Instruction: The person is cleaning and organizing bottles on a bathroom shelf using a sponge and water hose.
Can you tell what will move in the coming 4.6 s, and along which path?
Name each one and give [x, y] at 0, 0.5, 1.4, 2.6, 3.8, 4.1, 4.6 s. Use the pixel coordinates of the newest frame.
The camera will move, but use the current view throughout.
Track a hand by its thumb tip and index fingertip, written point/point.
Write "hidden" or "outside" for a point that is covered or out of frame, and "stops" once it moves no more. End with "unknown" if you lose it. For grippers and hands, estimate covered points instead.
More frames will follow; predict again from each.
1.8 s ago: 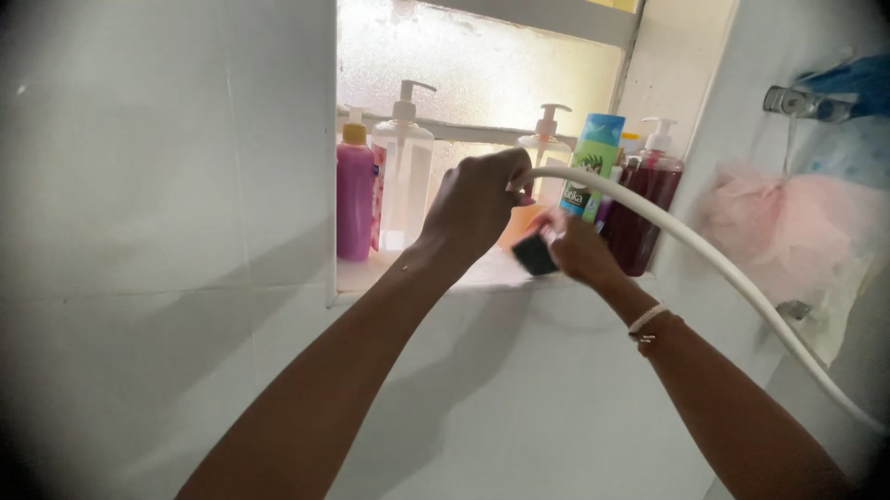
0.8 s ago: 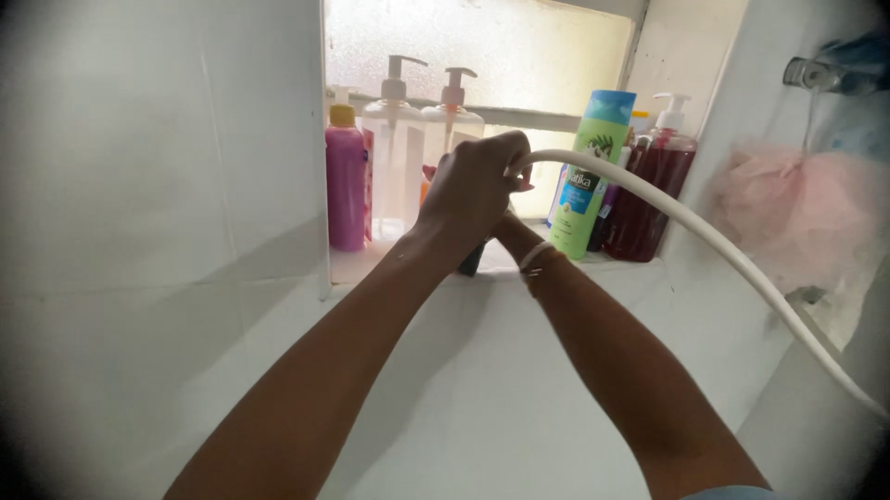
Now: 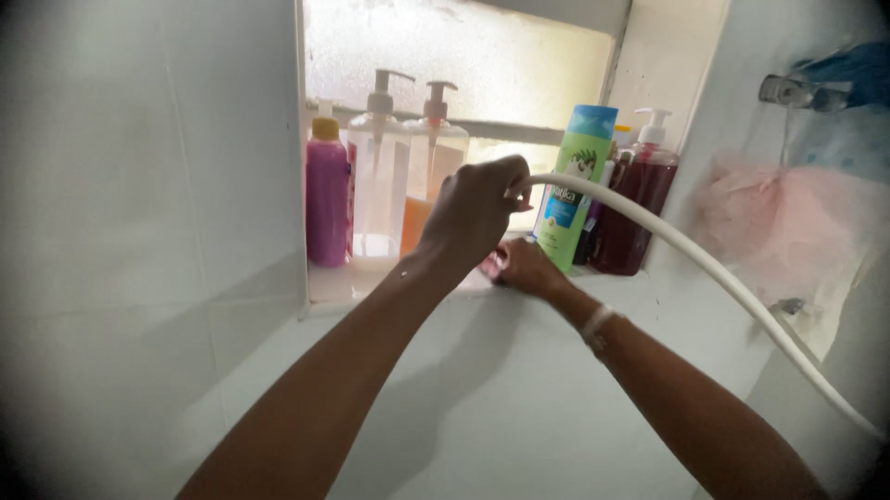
white water hose: [718, 271] [721, 270] [704, 250] [712, 276] [736, 282] [750, 281] [744, 291]
pink and green sponge: [491, 267] [512, 260] [546, 248] hidden [619, 296] [614, 301] [596, 310]
green shampoo bottle with blue cap: [574, 187] [574, 187] [538, 170] [467, 158] stops
white and purple bottle with gold cap: [594, 211] [594, 211] [594, 211] [594, 211] [575, 192] [579, 179] [581, 175]
pump bottle of red soap: [636, 206] [636, 206] [636, 206] [636, 206] [622, 190] stops
left hand: [523, 192]/[518, 196] [525, 191]/[523, 195] [526, 183]/[527, 187] [525, 189]/[523, 194] [558, 198]/[556, 199] [576, 207]/[572, 200] [575, 208]/[571, 197]
right hand: [482, 263]/[486, 256] [460, 258]/[460, 234] [523, 204]/[544, 224] [498, 253]/[497, 246] [589, 214]/[625, 208] [588, 220]/[628, 215] [569, 237]/[618, 218]

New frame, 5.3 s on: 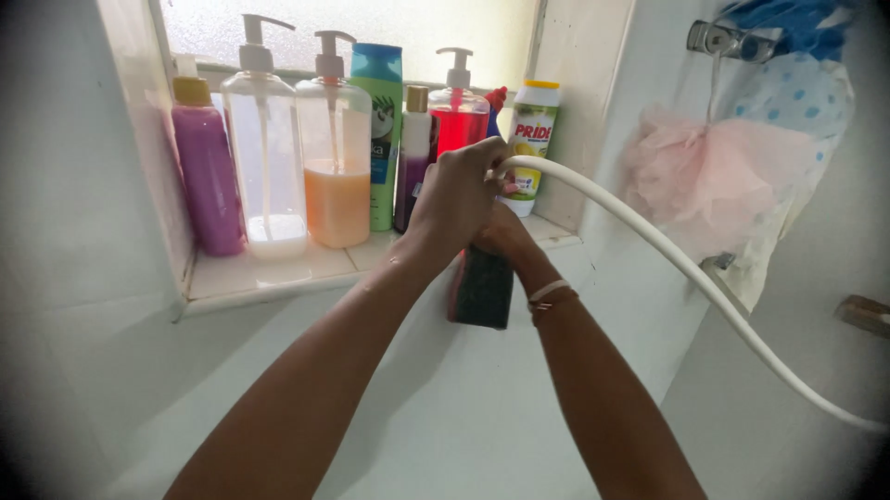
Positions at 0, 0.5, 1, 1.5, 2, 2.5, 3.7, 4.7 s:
white water hose: [694, 272] [706, 264] [691, 258] [691, 267] [683, 261] [669, 229] [695, 99] [728, 181]
pink and green sponge: [483, 287] [563, 219] [481, 239] [493, 229] [505, 219] [508, 155] [384, 158] hidden
blue Harpic bottle with red cap: [494, 117] [494, 117] [494, 117] [494, 117] [494, 117] [484, 103] [398, 128] [442, 118]
left hand: [507, 178]/[506, 163] [523, 167]/[519, 157] [504, 174]/[509, 164] [512, 177]/[514, 167] [499, 164]/[500, 156] [497, 142]/[493, 144] [534, 84]/[530, 84] [556, 130]/[550, 126]
right hand: [459, 224]/[460, 212] [578, 179]/[581, 184] [473, 227]/[474, 221] [474, 229]/[471, 227] [517, 211]/[501, 202] [476, 153]/[480, 152] [427, 128]/[436, 100] [479, 209]/[472, 202]

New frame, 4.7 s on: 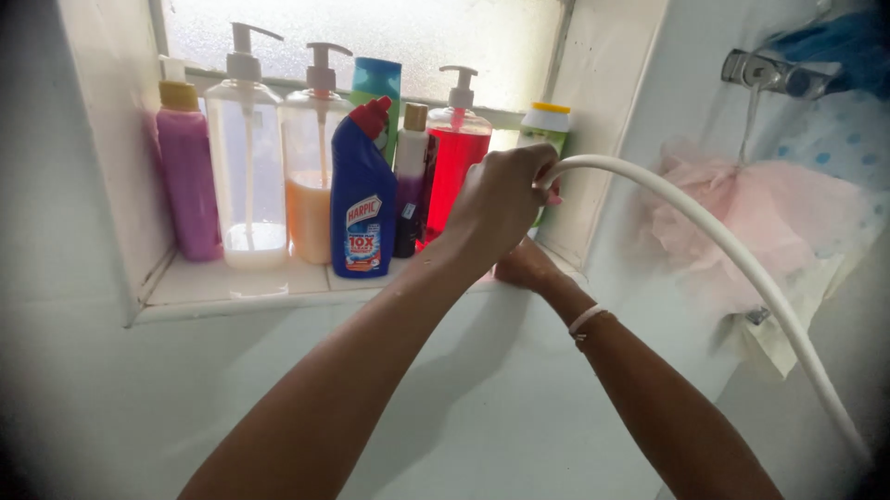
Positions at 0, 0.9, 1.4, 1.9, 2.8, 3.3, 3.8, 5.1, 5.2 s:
white water hose: [744, 258] [724, 258] [728, 264] [757, 143] [861, 250] outside outside outside outside
pink and green sponge: hidden [517, 260] [517, 260] [517, 260] [517, 260] [548, 259] [571, 266] [596, 245] [609, 225]
green and white Pride bottle with yellow lid: [541, 153] [514, 152] [586, 123] [417, 232] [307, 178] stops
left hand: [554, 186]/[547, 181] [543, 173]/[541, 170] [545, 174]/[549, 166] [684, 158]/[677, 168] [634, 151]/[623, 162] [642, 149]/[635, 153] [647, 159]/[643, 163] [680, 114]/[673, 120] [677, 120]/[671, 124]
right hand: [488, 251]/[481, 243] [508, 186]/[517, 176] [568, 203]/[592, 177] [422, 311]/[430, 271] [562, 300]/[567, 272] [531, 263]/[533, 261] [557, 254]/[550, 243] [578, 208]/[593, 171] [586, 212]/[594, 179]

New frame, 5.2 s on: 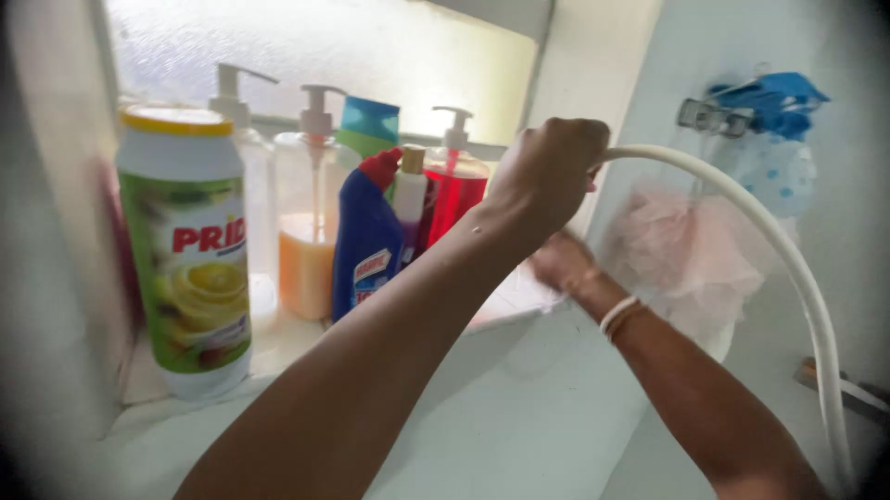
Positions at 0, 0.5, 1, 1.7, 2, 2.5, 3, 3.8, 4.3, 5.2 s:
white water hose: [786, 247] [767, 265] [760, 290] [723, 316] [739, 323] [704, 329] [736, 355] [737, 357] [724, 358] [714, 399]
pink and green sponge: [535, 253] [611, 130] [560, 249] [531, 211] [576, 170] [521, 190] [515, 272] [504, 279] [489, 274] [497, 370]
left hand: [597, 157]/[592, 160] [587, 159]/[586, 163] [585, 157]/[587, 167] [556, 121]/[559, 133] [551, 127]/[559, 137] [531, 128]/[532, 140] [547, 192]/[546, 201] [543, 204]/[540, 212] [528, 206]/[527, 212] [520, 314]/[508, 303]
right hand: [509, 238]/[514, 205] [578, 195]/[579, 169] [554, 263]/[556, 230] [519, 223]/[522, 192] [565, 230]/[561, 191] [513, 240]/[524, 205] [513, 279]/[509, 278] [488, 278]/[491, 261] [495, 275]/[482, 270] [492, 387]/[488, 376]

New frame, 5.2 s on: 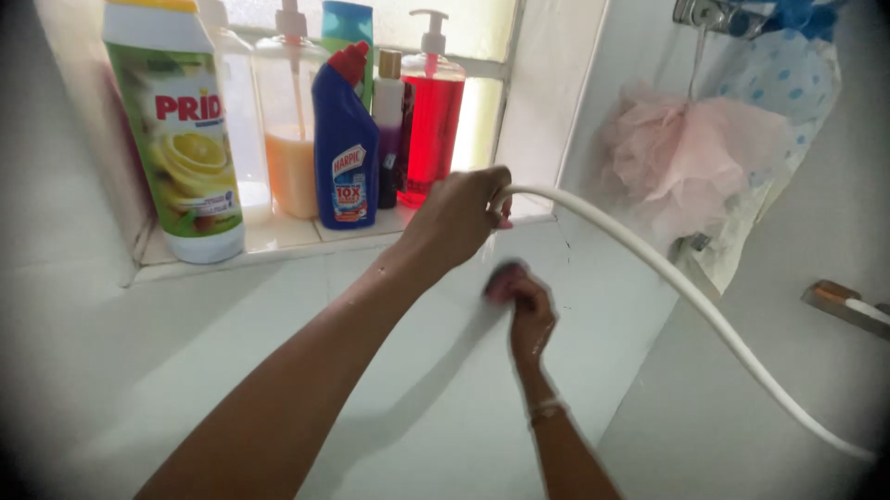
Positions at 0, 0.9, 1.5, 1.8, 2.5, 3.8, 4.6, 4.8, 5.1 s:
white water hose: [695, 299] [591, 393] [476, 435] [512, 455] [560, 476] [578, 440] [531, 496] [565, 490] [541, 459]
pink and green sponge: [505, 282] [444, 463] outside outside outside [323, 429] [314, 429] [340, 420] [346, 407]
green and white Pride bottle with yellow lid: [178, 132] [178, 132] [178, 132] [178, 132] [178, 132] [178, 132] [447, 113] [551, 102] [526, 134]
left hand: [512, 220]/[500, 210] [391, 374]/[391, 371] [251, 467]/[250, 461] [306, 494]/[305, 485] [348, 499]/[352, 496] [351, 449]/[351, 457] [345, 463]/[350, 463] [369, 454]/[372, 453] [376, 440]/[381, 438]
right hand: [505, 300]/[500, 290] [469, 451]/[449, 439] [401, 487]/[378, 475] outside/[365, 487] [361, 489]/[350, 495] [334, 486]/[350, 437] [440, 144]/[492, 136] [528, 121]/[585, 115] [503, 144]/[549, 137]

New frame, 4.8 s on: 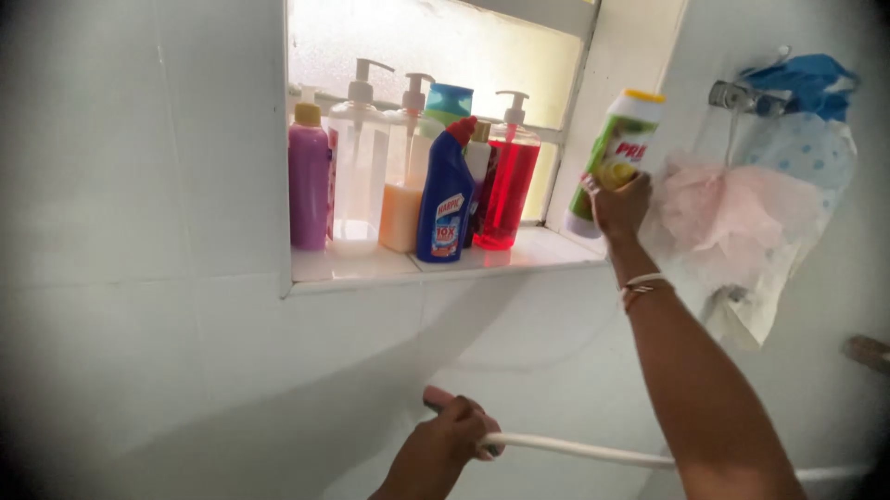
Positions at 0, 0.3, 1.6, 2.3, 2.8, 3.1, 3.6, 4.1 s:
white water hose: [659, 461] [630, 442] [682, 434] [676, 439] [662, 434] [671, 439] [670, 440] [663, 435]
blue Harpic bottle with red cap: [446, 194] [446, 194] [620, 167] [612, 198] [621, 194] [621, 194] [616, 196] [607, 195]
green and white Pride bottle with yellow lid: [615, 164] [580, 188] [588, 176] stops
left hand: [482, 441]/[484, 441] [482, 431]/[486, 430] [481, 425]/[491, 426] [487, 435]/[496, 434] [492, 436]/[500, 424] [489, 439]/[497, 433] [482, 438]/[490, 435] [478, 440]/[486, 433]
right hand: [584, 177]/[628, 175] [551, 195]/[589, 191] [597, 202]/[628, 195] [594, 225]/[632, 236] [511, 224]/[558, 186] [554, 210]/[589, 187] [593, 209]/[615, 229] [573, 220]/[612, 226]

